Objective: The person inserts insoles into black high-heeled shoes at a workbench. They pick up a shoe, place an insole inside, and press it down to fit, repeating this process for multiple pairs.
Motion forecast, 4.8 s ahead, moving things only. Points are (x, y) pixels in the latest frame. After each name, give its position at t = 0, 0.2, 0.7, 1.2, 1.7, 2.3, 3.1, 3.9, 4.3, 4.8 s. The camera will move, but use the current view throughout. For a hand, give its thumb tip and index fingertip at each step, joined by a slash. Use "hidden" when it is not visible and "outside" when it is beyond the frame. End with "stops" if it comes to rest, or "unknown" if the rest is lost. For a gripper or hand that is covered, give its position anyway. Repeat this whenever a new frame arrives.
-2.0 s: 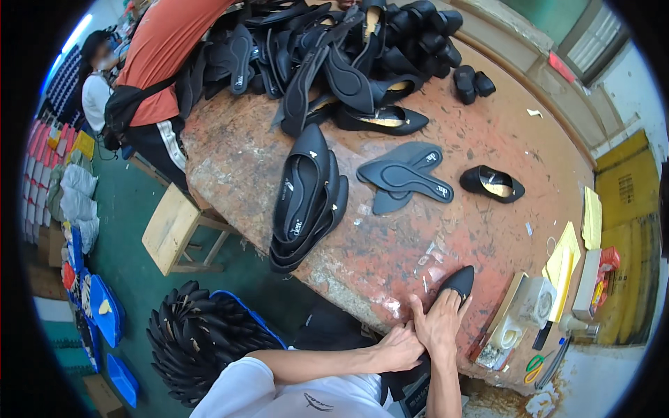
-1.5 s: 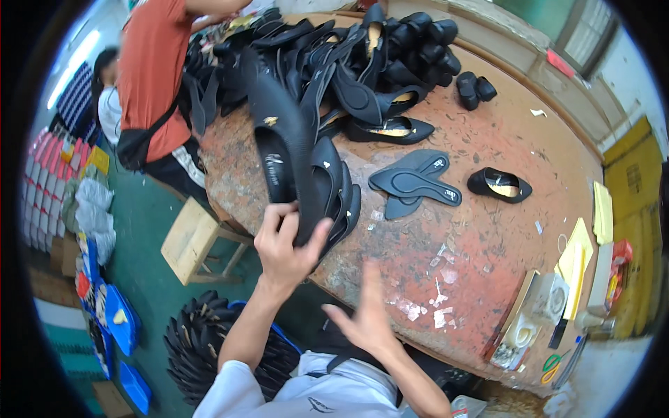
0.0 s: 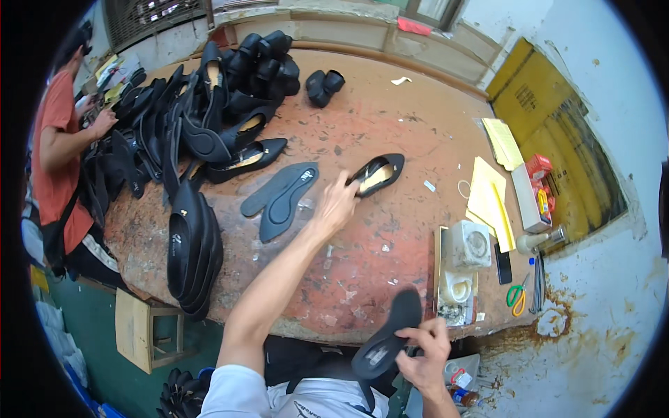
black pointed shoe: (374, 176) (363, 283) (354, 315) (351, 318) (357, 318) (371, 289) (374, 289) (380, 282) (230, 217) (174, 227)
dark insole with white logo: (389, 334) (433, 353) (365, 318) (358, 318) (358, 319) (364, 308) (371, 292) hidden hidden hidden
dark insole with white logo: (286, 203) (286, 203) (286, 203) (286, 203) (286, 203) (286, 203) (286, 203) (286, 203) (286, 203) (299, 196)
left hand: (347, 201)/(347, 187) (323, 303)/(324, 291) (322, 340)/(306, 314) (325, 341)/(312, 321) (329, 343)/(315, 326) (357, 359)/(360, 341) (377, 347)/(375, 325) (384, 349)/(373, 331) (253, 307)/(239, 296) (211, 274)/(191, 250)
right hand: (389, 345)/(392, 327) (412, 359)/(428, 352) (357, 336)/(356, 326) (340, 335)/(338, 326) (363, 326)/(385, 304) (363, 330)/(371, 304) (332, 321)/(371, 286) (347, 289)/(380, 279) (332, 261)/(336, 239) (304, 238)/(306, 214)

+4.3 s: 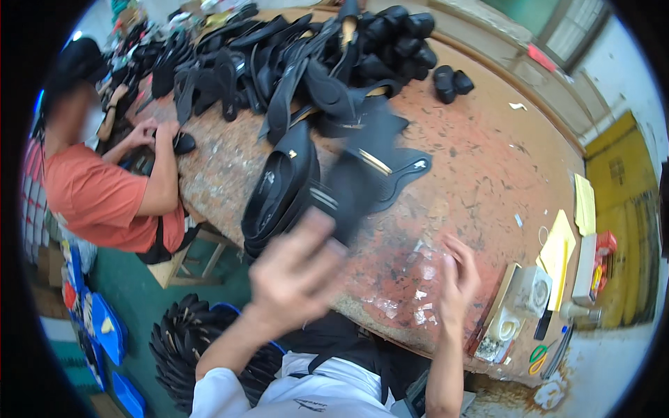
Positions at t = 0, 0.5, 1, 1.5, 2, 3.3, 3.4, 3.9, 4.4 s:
black pointed shoe: (355, 178) (279, 162) stops
black pointed shoe: (364, 125) (364, 125) (364, 125) (378, 123) (414, 309) (413, 304) (415, 304) (420, 304) (444, 286)
dark insole with white logo: (402, 176) (409, 181) (467, 213) (440, 280) (452, 348) (422, 309) (423, 311) (415, 311) (436, 297)
dark gray insole: (402, 157) (402, 157) (401, 190) (399, 202) stops
left hand: (339, 276)/(331, 260) (300, 224)/(286, 192) (398, 251)/(393, 225) (387, 131)/(383, 130) (387, 332)/(401, 320) (376, 326)/(369, 302) (374, 326)/(368, 303) (378, 331)/(373, 307) (404, 351)/(415, 324)
right hand: (431, 258)/(437, 238) (397, 222)/(407, 201) (481, 261)/(487, 242) (432, 304)/(446, 293) (431, 367)/(452, 357) (387, 323)/(391, 311) (392, 324)/(406, 308) (411, 320)/(434, 307) (384, 321)/(432, 297)

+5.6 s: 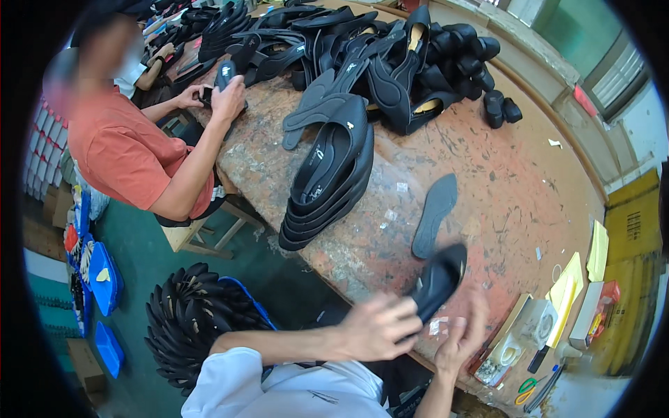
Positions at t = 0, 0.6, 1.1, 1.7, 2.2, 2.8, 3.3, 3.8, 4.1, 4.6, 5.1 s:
black pointed shoe: (435, 284) (324, 143) (340, 137) stops
black pointed shoe: (429, 108) (429, 108) (429, 108) (458, 227) (437, 315) (426, 317) (427, 319) (429, 321) (457, 307) (453, 307) (451, 305)
dark gray insole: (435, 215) (435, 215) (446, 218) (485, 359) (455, 334) (436, 321) (430, 322) (428, 323) (452, 323) (454, 312) (449, 312)
left hand: (415, 337)/(413, 321) (314, 220)/(299, 207) (399, 166)/(395, 145) (434, 261)/(434, 239) (389, 330)/(389, 297) (389, 336)/(390, 311) (390, 334)/(385, 312) (395, 340)/(391, 319) (409, 362)/(421, 343) (413, 362)/(429, 332) (411, 364)/(423, 336)
right hand: (447, 311)/(462, 291) (286, 239)/(339, 209) (429, 253)/(452, 239) (480, 363)/(494, 364) (429, 347)/(439, 333) (403, 331)/(408, 320) (424, 330)/(449, 314) (430, 325)/(454, 313) (408, 349)/(436, 328) (405, 324)/(453, 311) (413, 312)/(455, 304)

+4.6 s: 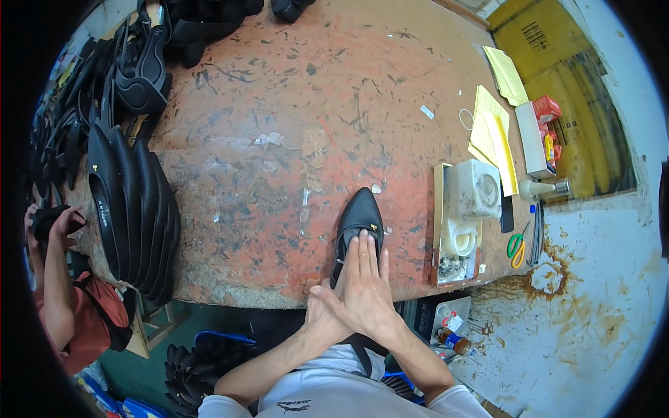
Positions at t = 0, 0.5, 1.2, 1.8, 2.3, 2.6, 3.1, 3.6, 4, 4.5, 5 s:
black pointed shoe: (359, 235) (357, 233) (360, 224) (232, 220) stops
black pointed shoe: (300, 5) (300, 5) (300, 5) (300, 5) (300, 5) (300, 5) outside (347, 84) (341, 195) (342, 279) (339, 283)
black pointed shoe: (284, 9) (284, 9) (284, 9) (284, 9) (284, 9) (284, 9) outside (322, 54) (283, 85) stops
dark gray insole: (353, 249) (351, 250) (289, 242) (233, 233) stops
dark insole with white logo: (139, 92) (139, 92) (139, 92) (139, 92) (142, 94) (321, 115) (334, 179) (327, 193) (340, 257) (380, 287) (352, 282)
left hand: (365, 311)/(356, 273) (365, 313)/(355, 278) (369, 306)/(354, 282) (154, 278)/(128, 260) (111, 141)/(104, 125) (239, 55)/(231, 33) (286, 16)/outside (322, 114)/(326, 79) (304, 239)/(296, 208) (312, 312)/(283, 278) (317, 315)/(293, 291)
right hand: (314, 294)/(357, 242) (312, 277)/(357, 231) (321, 244)/(356, 221) outside (163, 103)/(170, 86) (355, 143)/(356, 138) (372, 195)/(377, 187) (368, 214)/(373, 205) (325, 282)/(334, 261) (376, 309)/(378, 293) (339, 304)/(335, 293)

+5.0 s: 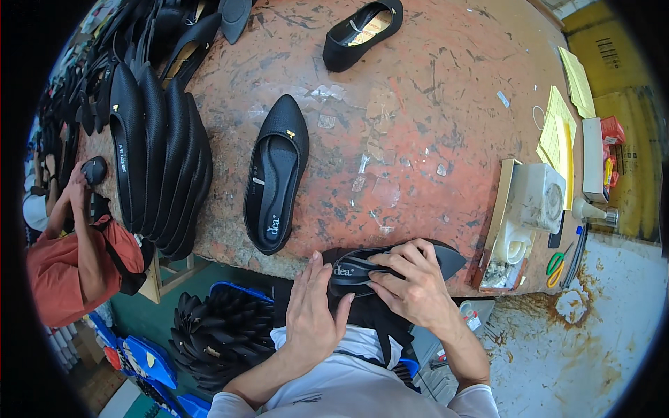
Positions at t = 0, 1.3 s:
black pointed shoe: (382, 268) (417, 218)
dark insole with white logo: (395, 269) (409, 252)
left hand: (349, 298)/(329, 267) (387, 313)/(385, 292)
right hand: (376, 289)/(375, 277) (402, 268)/(417, 246)

